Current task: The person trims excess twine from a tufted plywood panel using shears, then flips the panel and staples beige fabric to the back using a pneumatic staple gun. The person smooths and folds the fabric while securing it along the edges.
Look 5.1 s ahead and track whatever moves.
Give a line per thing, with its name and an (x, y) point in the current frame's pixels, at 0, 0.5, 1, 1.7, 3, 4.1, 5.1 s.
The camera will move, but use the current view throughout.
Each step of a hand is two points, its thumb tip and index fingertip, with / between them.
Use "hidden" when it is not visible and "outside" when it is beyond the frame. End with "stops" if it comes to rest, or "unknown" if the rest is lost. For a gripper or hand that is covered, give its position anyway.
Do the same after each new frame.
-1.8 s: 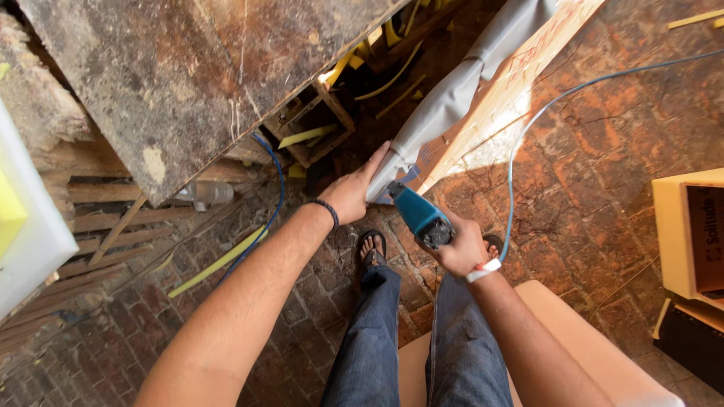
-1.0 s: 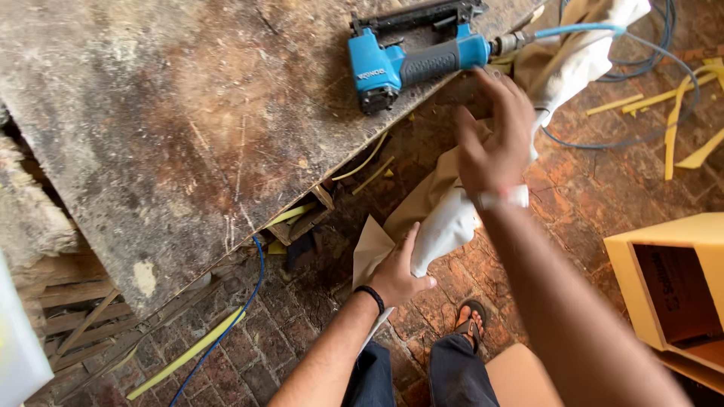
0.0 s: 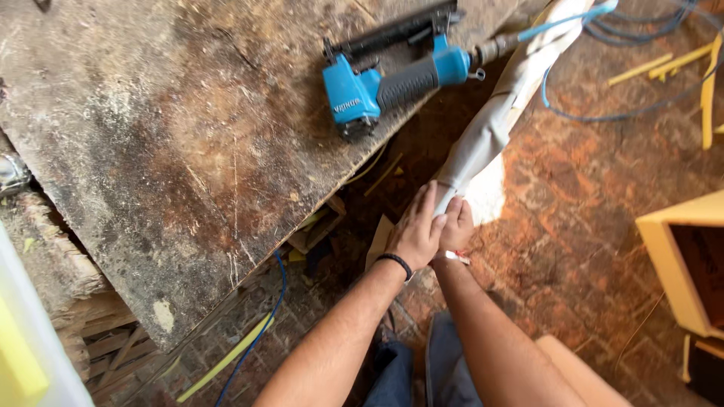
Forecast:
blue pneumatic staple gun: (390, 79) (379, 71) (459, 222) (428, 231) (399, 280) (439, 3) (433, 32)
plywood panel with beige fabric: (481, 147) (497, 112) (473, 132) (465, 154) (449, 177) (500, 124) (544, 99)
left hand: (445, 215)/(432, 175) (417, 212)/(406, 171) (404, 210)/(397, 168) (395, 221)/(388, 172) (362, 236)/(370, 207) (420, 246)/(397, 218) (520, 156)/(510, 115)
right hand: (460, 190)/(443, 194) (375, 114)/(357, 28) (454, 242)/(461, 231) (433, 243)/(442, 239) (407, 294)/(406, 277) (467, 28)/outside (534, 132)/(515, 131)

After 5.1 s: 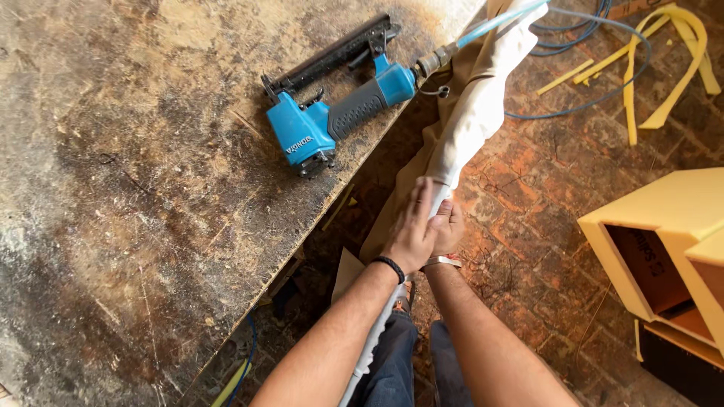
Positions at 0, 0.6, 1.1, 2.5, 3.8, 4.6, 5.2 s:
blue pneumatic staple gun: (337, 104) (324, 97) (443, 195) (417, 238) (458, 222) (392, 19) (392, 19)
plywood panel with beige fabric: (452, 158) (450, 111) (425, 138) (414, 185) (422, 154) (439, 143) (488, 132)
left hand: (439, 213)/(424, 175) (403, 206)/(391, 174) (387, 201)/(376, 160) (373, 248)/(360, 200) (361, 266)/(345, 220) (394, 289)/(367, 236) (466, 130)/(464, 123)
right hand: (447, 191)/(432, 189) (346, 118)/(299, 59) (446, 219)/(450, 193) (427, 257)/(434, 252) (462, 251)/(466, 237) (459, 52)/(457, 20) (512, 127)/(495, 130)

